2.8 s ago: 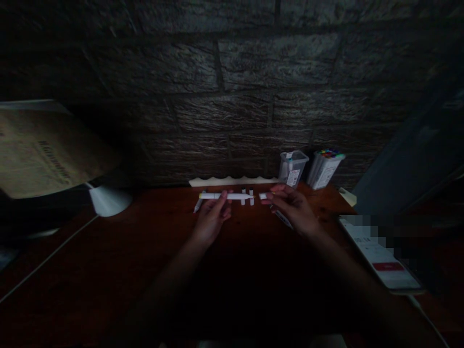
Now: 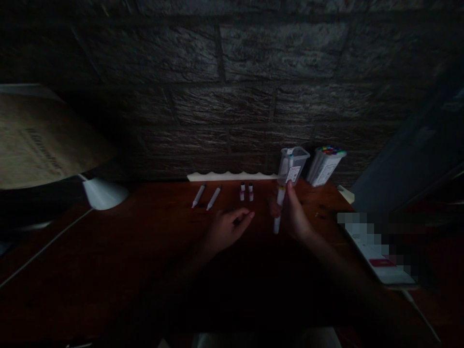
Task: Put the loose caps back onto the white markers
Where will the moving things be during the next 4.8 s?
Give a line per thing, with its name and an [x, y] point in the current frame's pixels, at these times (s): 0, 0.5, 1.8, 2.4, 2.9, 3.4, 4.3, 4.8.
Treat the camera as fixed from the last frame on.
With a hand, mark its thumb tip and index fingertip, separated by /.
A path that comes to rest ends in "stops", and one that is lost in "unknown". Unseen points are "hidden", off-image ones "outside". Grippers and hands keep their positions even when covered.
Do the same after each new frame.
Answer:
white marker with yellow end: [278, 212] [282, 211] [277, 203] [343, 133] hidden hidden hidden hidden
white cap with yellow tip: [281, 193] [287, 196] [290, 176] [367, 112] hidden hidden hidden hidden
white dual-tip marker with pink nib: [198, 196] [198, 196] [198, 196] [198, 196] [198, 196] [200, 197] [204, 198] [210, 196]
left hand: [252, 216]/[251, 222] [251, 216]/[251, 218] [260, 220]/[263, 226] [255, 216]/[259, 220] [254, 216]/[258, 218] [207, 191]/[206, 189] [207, 203]/[203, 201] [212, 197]/[211, 201]
right hand: [288, 182]/[275, 197] [287, 184]/[278, 201] [294, 173]/[281, 178] [358, 115]/[365, 111] [336, 147]/[332, 150] [287, 206]/[285, 199] [283, 205]/[281, 199] [285, 208]/[280, 200]

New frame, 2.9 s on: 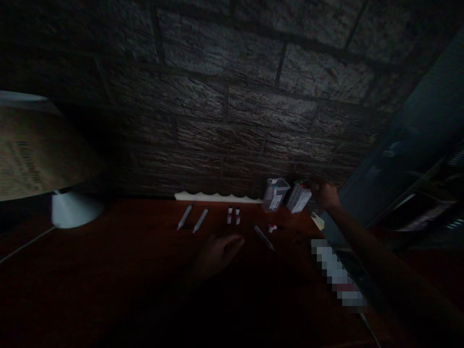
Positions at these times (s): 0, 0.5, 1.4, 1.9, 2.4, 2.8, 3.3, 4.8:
white dual-tip marker with pink nib: [185, 217] [187, 218] [191, 219] [198, 218] [210, 212] [211, 213] [215, 216] [242, 259]
left hand: [242, 242]/[245, 244] [198, 214]/[196, 211] [194, 225]/[190, 223] [201, 220]/[199, 223] [210, 218]/[211, 213] [215, 222]/[218, 215] [218, 223]/[220, 213] [243, 269]/[246, 264]
right hand: [310, 183]/[308, 184] [271, 232]/[269, 225] [267, 231]/[265, 224] [268, 233]/[264, 225] [273, 226]/[268, 219] [274, 226]/[272, 223] [276, 225]/[277, 229] [263, 232]/[263, 223]

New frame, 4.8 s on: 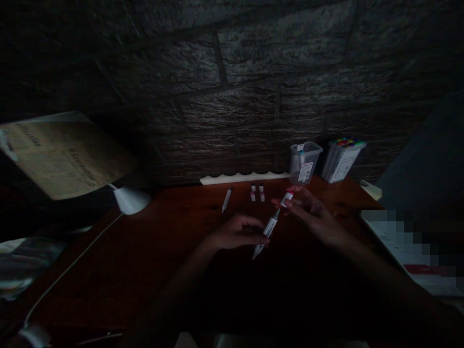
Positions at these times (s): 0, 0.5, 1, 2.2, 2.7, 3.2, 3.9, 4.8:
white dual-tip marker with pink nib: [267, 233] [266, 228] [260, 220] hidden hidden [310, 205] [324, 200] [309, 222]
white cap with pink tip: [288, 197] [276, 211] [300, 187] [302, 184] [290, 196] [276, 209] [267, 215] [267, 217]
left hand: [268, 243]/[272, 238] [268, 239]/[272, 230] [263, 223]/[266, 217] [260, 206]/[263, 216] [259, 209]/[258, 216] [273, 221]/[271, 203] [272, 221]/[270, 210] [271, 223]/[272, 214]
right hand: [287, 203]/[287, 193] [281, 212]/[278, 204] [307, 188]/[306, 183] [301, 195]/[298, 191] unknown

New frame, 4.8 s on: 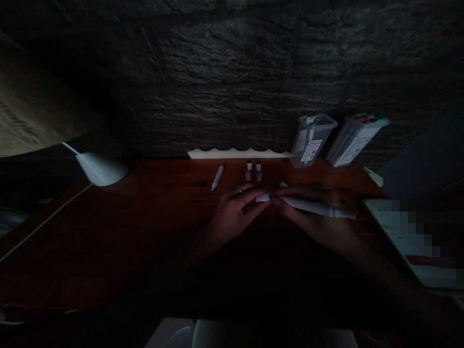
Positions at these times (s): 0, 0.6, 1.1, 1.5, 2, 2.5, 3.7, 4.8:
white dual-tip marker with pink nib: [315, 207] [329, 191] [345, 168] [332, 161] [311, 182] [311, 188] [305, 181] [289, 189]
left hand: [268, 205]/[270, 195] [269, 205]/[269, 196] [264, 199]/[264, 190] [263, 199]/[264, 191] [265, 200]/[265, 193] [266, 200]/[265, 192] [267, 203]/[268, 195] [273, 209]/[269, 206]
right hand: [279, 206]/[275, 197] [295, 186]/[297, 176] [312, 167]/[304, 168] [318, 166]/[320, 149] [294, 186]/[285, 186] [292, 190]/[285, 181] [287, 186]/[287, 184] [279, 191]/[272, 189]

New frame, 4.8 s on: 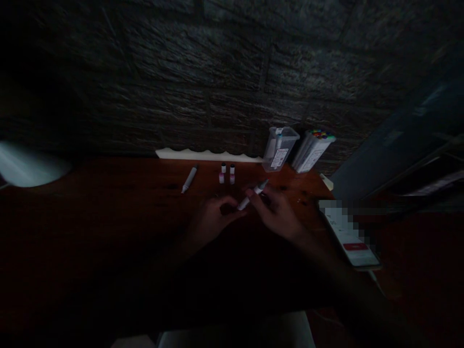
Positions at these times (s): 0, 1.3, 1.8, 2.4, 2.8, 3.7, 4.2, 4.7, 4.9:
white dual-tip marker with pink nib: [254, 193] [230, 206] [221, 224] [228, 225] [228, 225] [228, 230] [217, 226] [228, 221] [230, 216]
white dual-tip marker: [189, 179] [190, 178] [196, 164] [185, 176] [191, 176] [189, 184] stops
white cap with pink tip: [243, 204] hidden hidden [255, 235] [252, 237] [243, 241] [213, 239] [218, 237] [220, 231]
white cap with pink tip: [266, 192] [266, 192] [266, 192] [251, 194] [240, 213] [240, 204] [251, 189] [256, 185] [248, 192]
left hand: [244, 212]/[240, 209] [194, 184]/[189, 186] [192, 169]/[198, 177] [189, 178]/[187, 184] [193, 177]/[189, 183] [228, 209]/[225, 222] [233, 216]/[230, 217] [238, 209]/[242, 213] [238, 207]/[241, 211]
right hand: [249, 195]/[242, 193] [234, 202]/[237, 210] [227, 219]/[230, 212] [252, 195]/[249, 189] [235, 217]/[235, 221] [236, 206]/[235, 219] [251, 190]/[244, 192] [260, 184]/[260, 179] [254, 188]/[250, 183]

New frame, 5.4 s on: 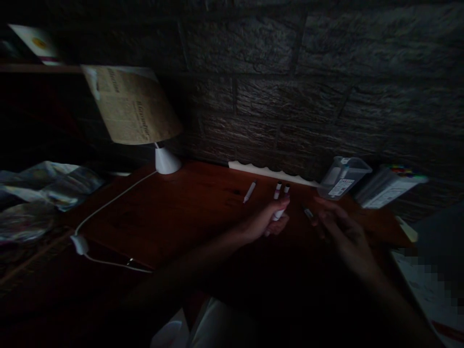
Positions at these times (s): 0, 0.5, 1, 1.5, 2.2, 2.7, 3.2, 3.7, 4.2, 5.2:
white dual-tip marker with pink nib: [278, 213] [271, 215] [254, 232] stops
white dual-tip marker: [249, 191] [249, 191] [251, 189] [264, 173] [267, 182] [274, 187] [277, 191] [272, 184] [276, 191] [276, 189]
white cap with pink tip: [273, 237] [272, 235] [253, 245] stops
white cap with pink tip: [286, 198] [274, 189] [258, 199] [246, 207] hidden hidden hidden hidden hidden hidden
white cap with purple tip: [286, 197] [286, 197] [286, 197] [286, 197] [309, 204] [306, 210] [311, 213] [304, 209] [302, 206] [306, 211]
left hand: [286, 197]/[273, 226] [270, 182]/[284, 195] [257, 194]/[252, 191] [263, 179]/[267, 178] [274, 187]/[273, 180] [277, 190]/[278, 186] [279, 194]/[279, 190] [281, 194]/[279, 183] [282, 197]/[280, 187] [284, 202]/[283, 190]
right hand: [321, 214]/[315, 199] [286, 233]/[281, 220] [292, 229]/[286, 228] [289, 202]/[288, 189] [316, 203]/[314, 202] [313, 208]/[306, 207] [315, 208]/[310, 210] [309, 211]/[302, 205] [306, 213]/[300, 203] [307, 211]/[298, 206]

